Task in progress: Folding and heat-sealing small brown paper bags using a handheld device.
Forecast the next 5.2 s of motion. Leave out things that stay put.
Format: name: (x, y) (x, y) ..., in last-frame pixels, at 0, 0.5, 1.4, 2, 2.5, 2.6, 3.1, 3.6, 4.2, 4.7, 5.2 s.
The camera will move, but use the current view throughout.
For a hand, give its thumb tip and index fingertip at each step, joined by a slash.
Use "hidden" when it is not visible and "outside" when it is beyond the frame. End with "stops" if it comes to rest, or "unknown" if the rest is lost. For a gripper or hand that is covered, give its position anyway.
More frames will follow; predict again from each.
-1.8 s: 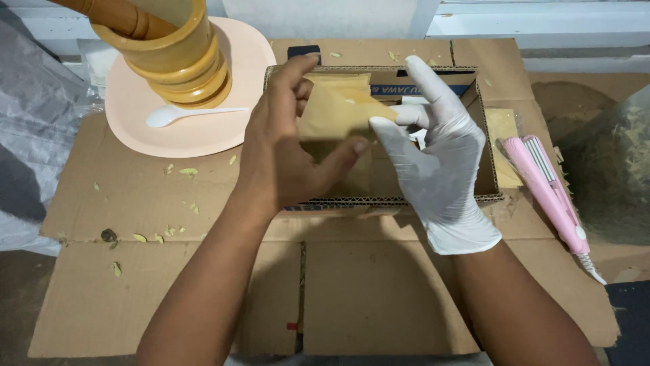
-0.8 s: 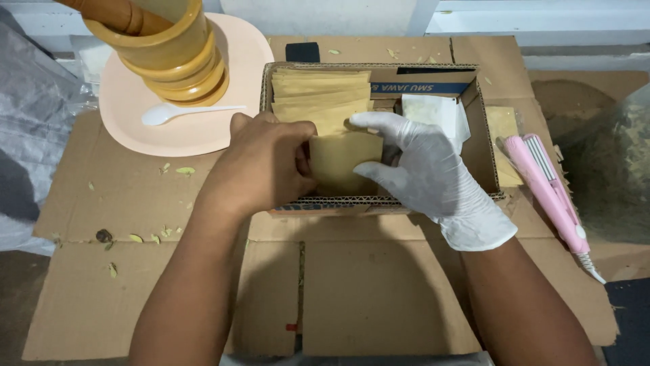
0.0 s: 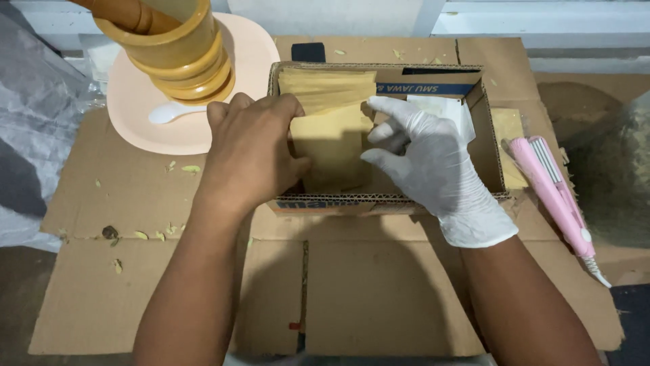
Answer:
small brown paper bag: (330, 148) (339, 148) (342, 147) (336, 145) (336, 145) (336, 145) (336, 145) (336, 145) (336, 145) (346, 148) (342, 159)
pink handheld heat sealer: (552, 195) (552, 195) (552, 195) (552, 195) (575, 190) (579, 189) (600, 185) (561, 175) (569, 108) (385, 109) (373, 124)
left hand: (307, 167)/(296, 121) (301, 145)/(308, 122) (306, 157)/(300, 115) (343, 163)/(352, 105) (488, 187)/(497, 106) (533, 200)/(490, 176) (562, 241)/(574, 157) (530, 237)/(541, 183) (459, 209)/(462, 177) (327, 161)/(308, 127) (321, 142)/(330, 135)
right hand: (363, 158)/(367, 107) (361, 155)/(369, 101) (364, 144)/(381, 84) (374, 154)/(379, 109) (491, 173)/(511, 124) (509, 176)/(548, 125) (581, 198)/(577, 172) (557, 210)/(562, 167) (539, 138)/(536, 55) (375, 133)/(375, 88) (358, 142)/(361, 105)

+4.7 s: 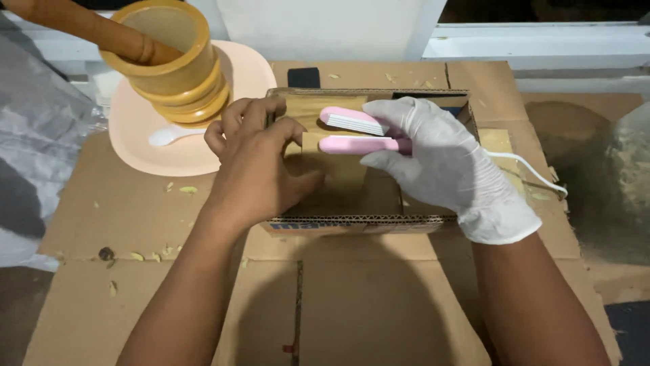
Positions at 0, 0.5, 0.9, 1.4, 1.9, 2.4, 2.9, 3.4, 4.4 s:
pink handheld heat sealer: (374, 134) (362, 149) (364, 148) (365, 148) (365, 149) (363, 153) stops
left hand: (320, 183)/(301, 150) (313, 165)/(322, 158) (317, 164)/(322, 154) (322, 165)/(323, 157) (320, 162)/(321, 156) (332, 173)/(310, 176) (326, 173)/(319, 170) (327, 176)/(309, 178) (328, 181)/(321, 173)
right hand: (365, 157)/(364, 114) (348, 165)/(351, 130) (349, 164)/(354, 128) (351, 162)/(354, 129) (349, 162)/(354, 130) (349, 163)/(351, 136) (348, 164)/(351, 141) (350, 163)/(350, 138) (349, 160)/(349, 144)

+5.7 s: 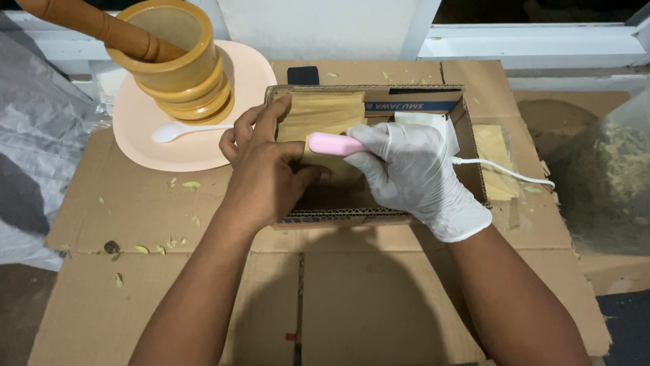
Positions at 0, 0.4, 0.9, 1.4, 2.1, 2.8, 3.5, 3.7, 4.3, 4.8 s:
left hand: (325, 174)/(319, 168) (323, 176)/(319, 169) (324, 174)/(318, 170) (335, 178)/(309, 176) (325, 170)/(319, 166) stops

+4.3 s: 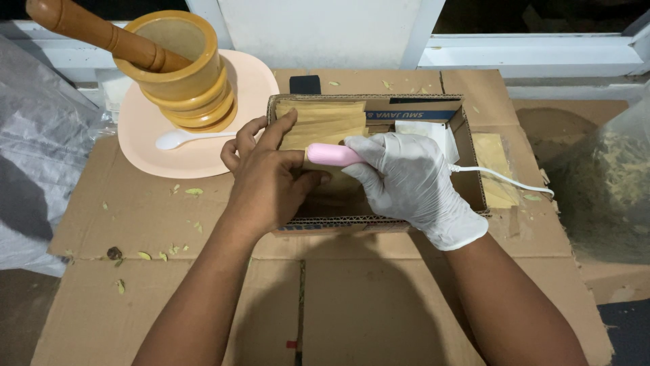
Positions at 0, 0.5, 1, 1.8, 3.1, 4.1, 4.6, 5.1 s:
pink handheld heat sealer: (356, 157) (356, 156) (356, 156) (356, 156) (356, 158) (355, 158) (354, 156) (386, 128)
left hand: (325, 178)/(319, 173) (325, 178)/(320, 174) (325, 179)/(322, 173) (324, 179)/(321, 173) (324, 180)/(319, 177) (323, 180)/(322, 172) (324, 179)/(321, 173) (325, 171)/(297, 159)
right hand: (346, 165)/(347, 144) (345, 163)/(348, 145) (346, 164)/(348, 145) (345, 165)/(347, 145) (346, 165)/(347, 147) (343, 166)/(345, 147) (342, 166)/(346, 139) (375, 149)/(390, 101)

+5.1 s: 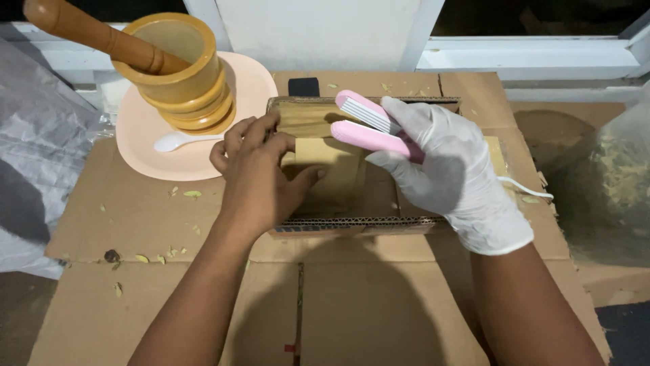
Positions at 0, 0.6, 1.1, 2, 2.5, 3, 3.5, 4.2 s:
small brown paper bag: (329, 174) (316, 163) (316, 163) (316, 163) (316, 163) (316, 163) (327, 158) (334, 173)
pink handheld heat sealer: (384, 130) (475, 147) (554, 170) (541, 186) (532, 201) (523, 216) stops
left hand: (323, 173)/(296, 161) (455, 214)/(446, 116) (529, 202)/(552, 141) (502, 245)/(527, 165) (457, 218)/(468, 131) (317, 173)/(309, 129) (307, 175)/(299, 126) (320, 164)/(325, 138)
right hand: (373, 152)/(388, 103) (450, 171)/(481, 128) (521, 187)/(551, 162) (510, 193)/(549, 199) (461, 165)/(487, 128) (338, 166)/(337, 130) (342, 136)/(341, 107) (354, 166)/(337, 121)

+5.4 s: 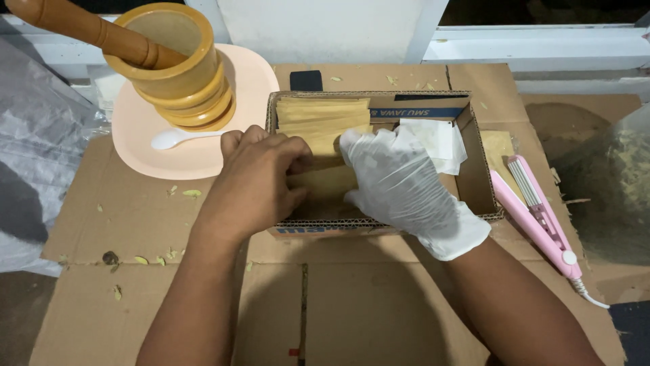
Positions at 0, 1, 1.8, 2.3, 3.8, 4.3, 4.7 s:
left hand: (294, 196)/(301, 171) (295, 185)/(302, 160) (284, 184)/(294, 168) (281, 185)/(303, 109) (286, 181)/(295, 115) (301, 188)/(296, 113) (295, 171)/(300, 156)
right hand: (349, 198)/(357, 159) (341, 194)/(364, 145) (341, 201)/(345, 144) (337, 193)/(347, 147) (351, 192)/(367, 123) (349, 203)/(382, 87) (360, 192)/(367, 96)

